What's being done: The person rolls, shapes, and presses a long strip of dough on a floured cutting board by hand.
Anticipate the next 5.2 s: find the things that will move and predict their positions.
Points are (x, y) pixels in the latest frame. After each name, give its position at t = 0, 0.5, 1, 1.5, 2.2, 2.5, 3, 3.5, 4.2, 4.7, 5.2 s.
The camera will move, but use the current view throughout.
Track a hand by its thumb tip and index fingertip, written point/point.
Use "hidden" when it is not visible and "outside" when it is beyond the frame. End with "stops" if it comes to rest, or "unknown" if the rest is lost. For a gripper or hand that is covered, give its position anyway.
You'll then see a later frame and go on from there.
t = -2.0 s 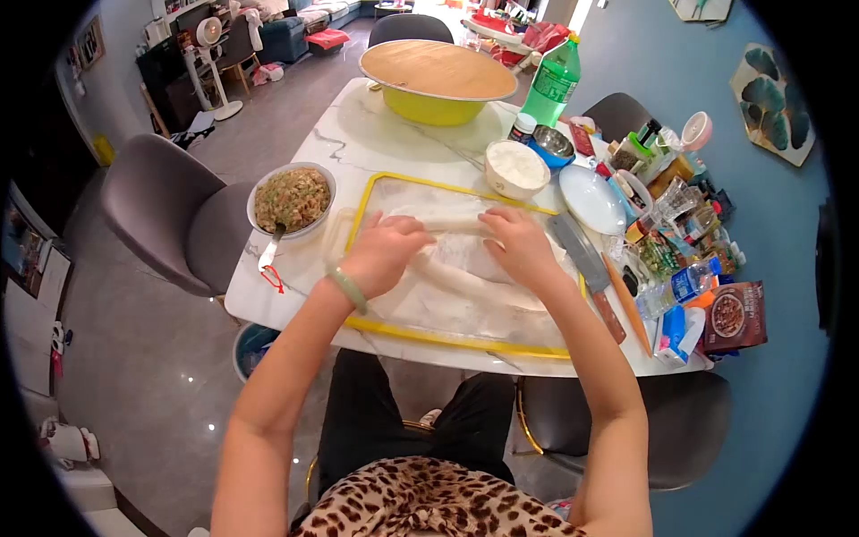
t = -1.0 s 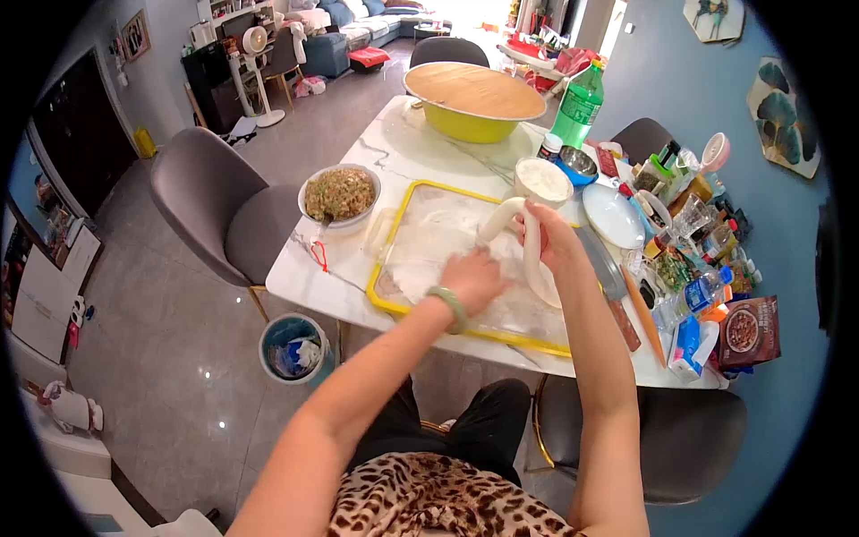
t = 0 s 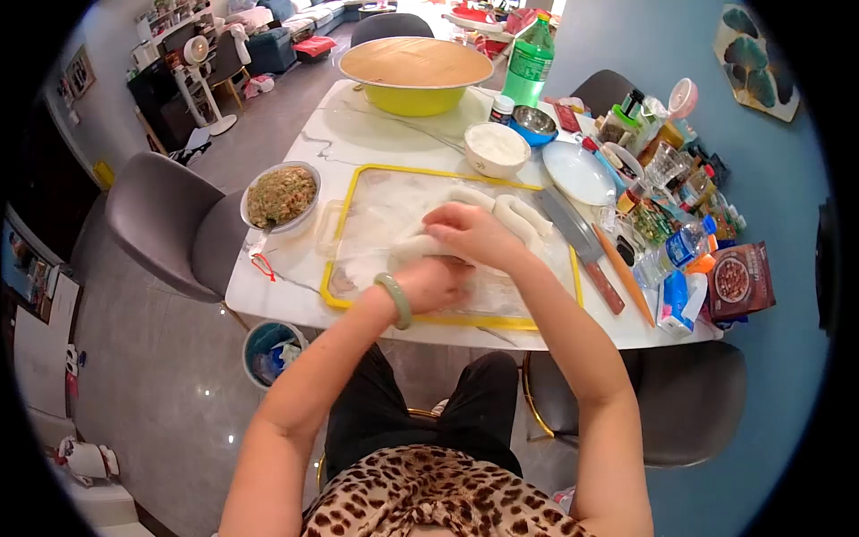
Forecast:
long white dough strip: (436, 247) (469, 263) (467, 248) (441, 262) (453, 250) (445, 272) (441, 262) (434, 264) (428, 260) (456, 273) (454, 253)
left hand: (452, 270)/(453, 249) (421, 256)/(435, 233) (420, 224)/(419, 209) (385, 254)/(389, 237) (442, 236)/(431, 196) (429, 295)/(429, 243) (417, 260)/(421, 219) (400, 259)/(406, 221) (379, 236)/(388, 225) (399, 261)/(401, 245) (453, 245)/(437, 198)
right hand: (419, 210)/(419, 204) (435, 308)/(427, 279) (437, 286)/(451, 241) (477, 249)/(475, 234) (443, 211)/(450, 181) (445, 270)/(439, 239) (444, 238)/(440, 208) (445, 222)/(442, 194) (464, 174)/(454, 158) (518, 255)/(523, 249) (454, 219)/(452, 190)

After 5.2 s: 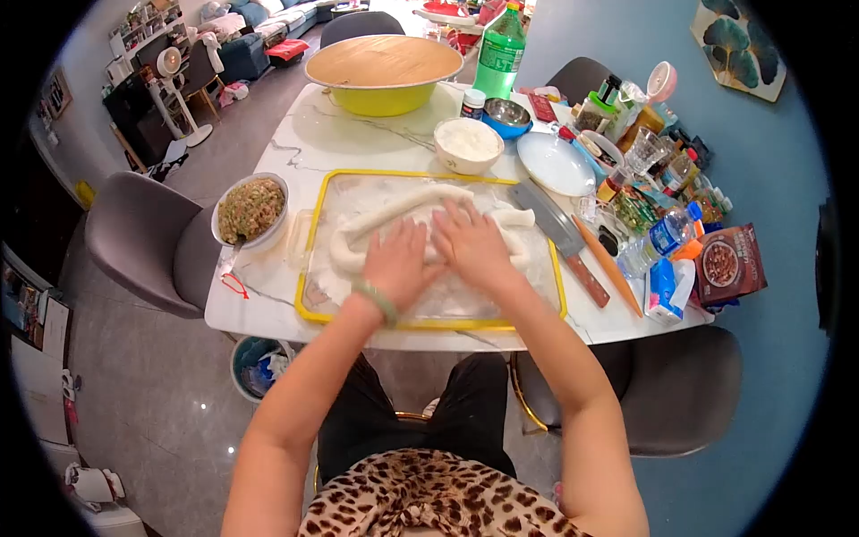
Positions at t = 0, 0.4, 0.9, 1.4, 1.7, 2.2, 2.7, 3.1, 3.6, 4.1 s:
long white dough strip: (429, 255) (426, 266) (425, 263) (384, 290) (393, 268) (387, 275) (393, 278) (406, 274) (408, 276) (449, 269)
left hand: (427, 247)/(409, 200) (418, 270)/(406, 222) (409, 261)/(399, 215) (357, 301)/(359, 250) (364, 275)/(364, 228) (355, 277)/(358, 234) (357, 285)/(364, 241) (370, 279)/(376, 242) (349, 204)/(347, 189) (426, 263)/(436, 235)
right hand: (427, 221)/(424, 190) (430, 246)/(427, 216) (438, 235)/(437, 205) (385, 286)/(384, 247) (395, 233)/(397, 201) (401, 261)/(396, 228) (401, 277)/(399, 241) (420, 176)/(408, 153) (437, 184)/(441, 181) (496, 196)/(501, 181)

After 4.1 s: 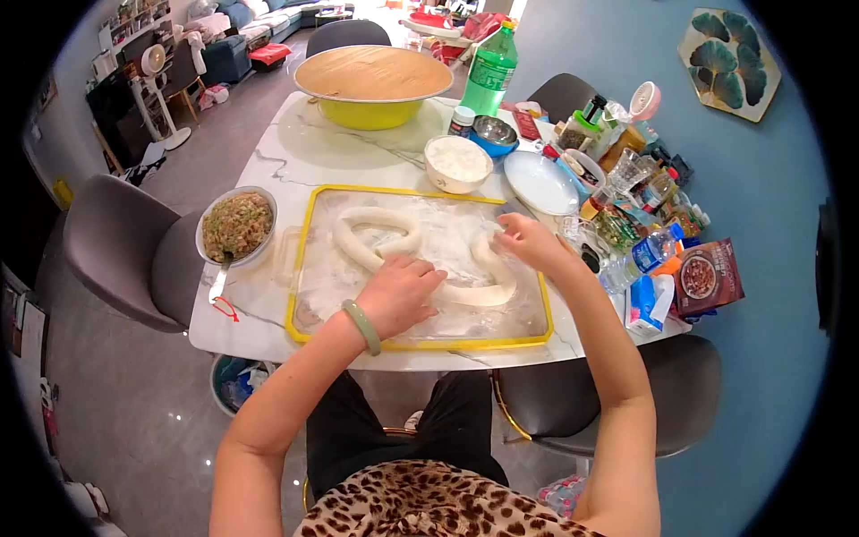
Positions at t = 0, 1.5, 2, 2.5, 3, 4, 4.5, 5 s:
long white dough strip: (440, 290) (406, 277) (404, 284) (405, 287) (371, 309) (373, 283) (377, 315) (349, 304)
left hand: (420, 286)/(431, 258) (396, 282)/(382, 235) (389, 292)/(384, 244) (387, 289)/(384, 242) (334, 268)/(316, 235) (429, 287)/(433, 262) (353, 317)/(350, 293) (427, 279)/(414, 234)
right hand: (486, 217)/(490, 202) (416, 226)/(414, 198) (413, 236)/(410, 209) (400, 254)/(393, 224) (381, 186)/(372, 167) (491, 232)/(473, 222) (489, 282)/(472, 267) (426, 245)/(420, 219)

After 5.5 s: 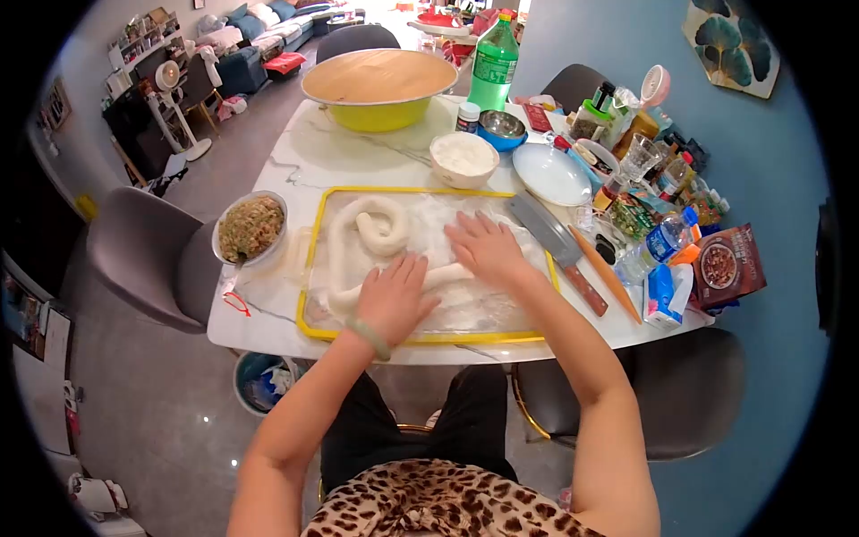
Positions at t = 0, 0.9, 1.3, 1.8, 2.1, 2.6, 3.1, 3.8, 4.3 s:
long white dough strip: (349, 295) (422, 289) (416, 311) (412, 313) (353, 297) (362, 303) (361, 302) (349, 296) (343, 292)
left hand: (420, 282)/(410, 237) (407, 295)/(399, 248) (398, 341)/(403, 291) (389, 337)/(385, 285) (420, 279)/(401, 236) (441, 293)/(419, 246) (441, 294)/(424, 243) (422, 288)/(402, 242) (411, 303)/(398, 253)
right hand: (447, 231)/(440, 207) (460, 227)/(454, 203) (490, 281)/(480, 254) (488, 265)/(480, 242) (441, 214)/(436, 193) (462, 247)/(452, 221) (468, 238)/(460, 214) (444, 217)/(445, 196) (408, 258)/(403, 234)

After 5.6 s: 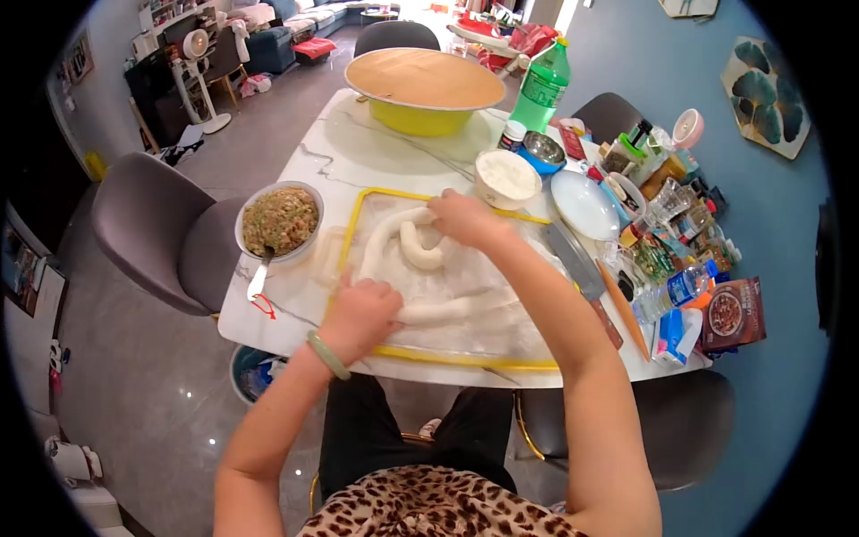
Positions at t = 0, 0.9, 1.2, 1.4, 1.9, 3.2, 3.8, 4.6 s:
long white dough strip: (405, 311) (386, 321) (370, 309) (369, 304) (363, 299) (355, 292) (376, 307) (368, 303)
left hand: (381, 306)/(381, 288) (428, 366)/(436, 319) (450, 309)/(439, 263) (451, 304)/(437, 259) (447, 303)/(432, 258) (433, 309)/(423, 262) (468, 357)/(468, 304) (453, 320)/(439, 270)
right hand: (428, 199)/(426, 192) (534, 318)/(530, 301) (476, 274)/(498, 244) (483, 277)/(494, 246) (503, 277)/(501, 252) (520, 289)/(519, 258) (486, 325)/(484, 294) (506, 288)/(505, 259)

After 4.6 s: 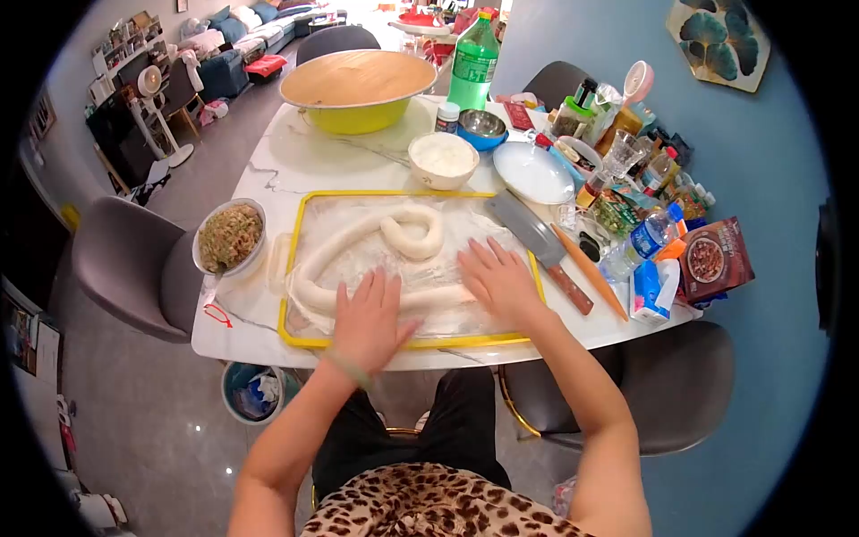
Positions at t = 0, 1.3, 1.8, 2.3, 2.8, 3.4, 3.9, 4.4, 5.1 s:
left hand: (400, 301)/(380, 255) (420, 287)/(405, 242) (420, 278)/(413, 237) (388, 293)/(378, 246) (378, 320)/(377, 271) (375, 335)/(374, 287) (411, 328)/(412, 280) (376, 338)/(380, 292) (384, 284)/(376, 241)
right hand: (457, 263)/(452, 235) (437, 243)/(437, 217) (444, 239)/(446, 214) (457, 258)/(455, 229) (465, 279)/(463, 250) (472, 306)/(470, 275) (439, 296)/(439, 266) (459, 295)/(456, 265) (450, 255)/(452, 230)

